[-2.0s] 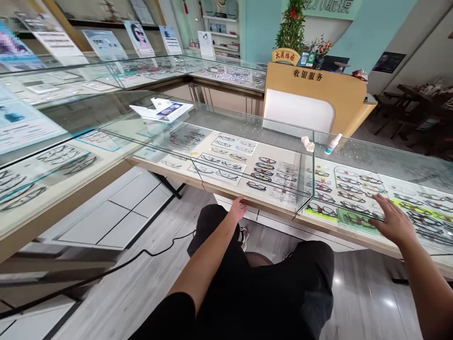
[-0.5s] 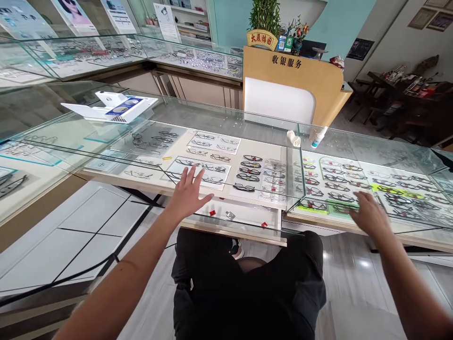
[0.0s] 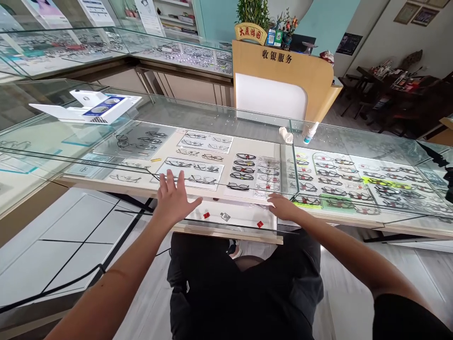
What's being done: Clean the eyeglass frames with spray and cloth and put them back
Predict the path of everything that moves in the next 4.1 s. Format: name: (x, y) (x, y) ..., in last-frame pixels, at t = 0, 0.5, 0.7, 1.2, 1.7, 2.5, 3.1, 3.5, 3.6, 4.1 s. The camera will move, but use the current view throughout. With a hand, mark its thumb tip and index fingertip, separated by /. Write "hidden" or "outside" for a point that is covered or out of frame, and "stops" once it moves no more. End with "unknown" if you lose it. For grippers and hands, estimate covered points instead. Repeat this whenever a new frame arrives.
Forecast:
clear pink eyeglass frames: (263, 196) (263, 196) (263, 196) (247, 214) (266, 185) (269, 182) stops
clear eyeglass frames with red tag: hidden hidden hidden hidden hidden hidden (266, 191) (255, 198) (248, 206) (266, 166)
left hand: (201, 196)/(180, 172) (198, 197)/(170, 176) (198, 197)/(170, 176) unknown
right hand: (270, 206)/(266, 205) (264, 204)/(265, 197) (264, 204)/(264, 197) (254, 228)/(250, 218) (266, 195)/(265, 188) (265, 205)/(266, 196) (263, 198)/(265, 191) (256, 211)/(257, 203) (253, 221)/(251, 210) (264, 177)/(264, 168)

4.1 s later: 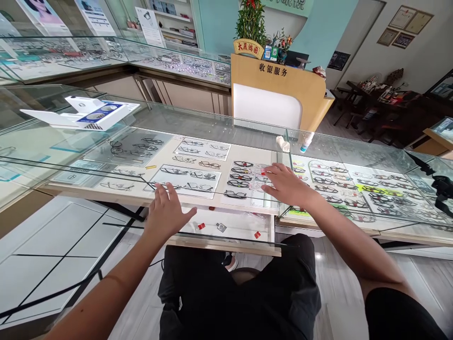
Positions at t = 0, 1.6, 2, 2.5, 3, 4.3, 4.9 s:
cream cleaning cloth: (283, 144) (283, 144) (283, 144) (283, 144) (283, 144) (280, 142) (311, 163)
clear eyeglass frames with red tag: hidden hidden hidden (243, 211) (257, 164) (268, 169) (268, 169)

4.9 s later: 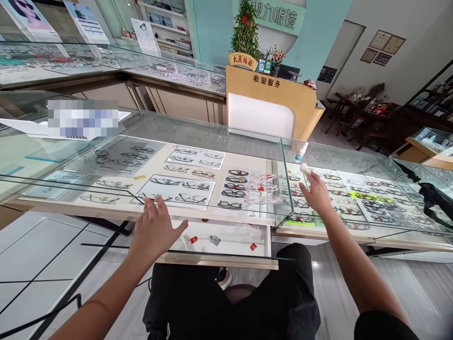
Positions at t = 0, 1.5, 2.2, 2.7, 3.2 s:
cream cleaning cloth: (306, 173) (322, 184) stops
translucent purple-grey eyeglass frames: hidden hidden hidden (245, 213) (224, 237)
right hand: (301, 184)/(303, 175) (251, 209)/(253, 208) unknown

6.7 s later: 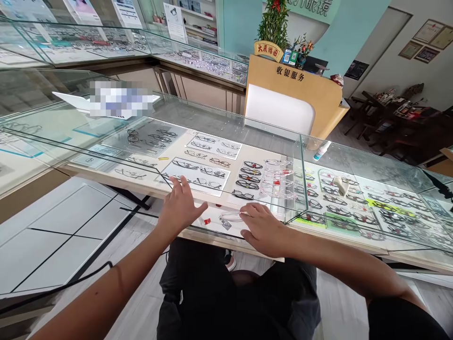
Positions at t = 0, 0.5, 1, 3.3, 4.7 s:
pale pink eyeglass frames: (233, 217) (277, 148) (281, 154) (278, 155) (275, 149)
right hand: (242, 228)/(240, 219) (280, 151)/(280, 153) (277, 153)/(276, 158) unknown

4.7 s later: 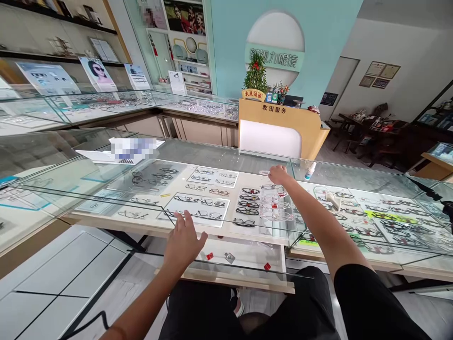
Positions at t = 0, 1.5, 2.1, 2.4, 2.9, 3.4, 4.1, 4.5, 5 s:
translucent purple-grey eyeglass frames: (273, 187) (273, 187) (273, 187) (273, 187) (273, 187) (273, 187) (272, 181) (274, 177) (274, 176)
left hand: (201, 230)/(185, 212) (261, 169)/(254, 172) (263, 175)/(259, 175) (264, 178)/(259, 179) (264, 175)/(259, 176) (266, 174)/(258, 175) (263, 184)/(256, 182) (265, 186)/(255, 185) (265, 188)/(256, 189)
right hand: (266, 177)/(268, 172) (286, 176)/(284, 176) (285, 178)/(285, 179) (286, 177)/(285, 180) (287, 178)/(286, 179) (286, 177)/(284, 180) (285, 183)/(286, 184) (287, 184)/(288, 186) (285, 193)/(285, 194)

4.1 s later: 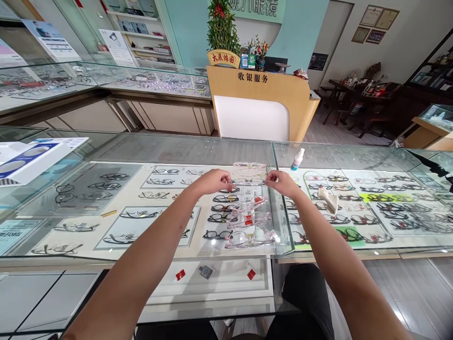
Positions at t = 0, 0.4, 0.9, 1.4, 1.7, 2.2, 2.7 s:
clear eyeglass frames with red tag: (251, 200) (251, 200) (249, 200) (250, 189) stops
left hand: (236, 189)/(226, 187) (237, 194)/(223, 194) (235, 199)/(224, 201) (235, 186)/(224, 190) (237, 191)/(225, 196) (234, 206)/(222, 208) (233, 205)/(223, 205)
right hand: (266, 183)/(268, 184) (268, 186)/(271, 187) (266, 201)/(266, 201) (266, 191)/(269, 193) (265, 191)/(270, 193) (270, 217)/(278, 213) (267, 220)/(269, 217)

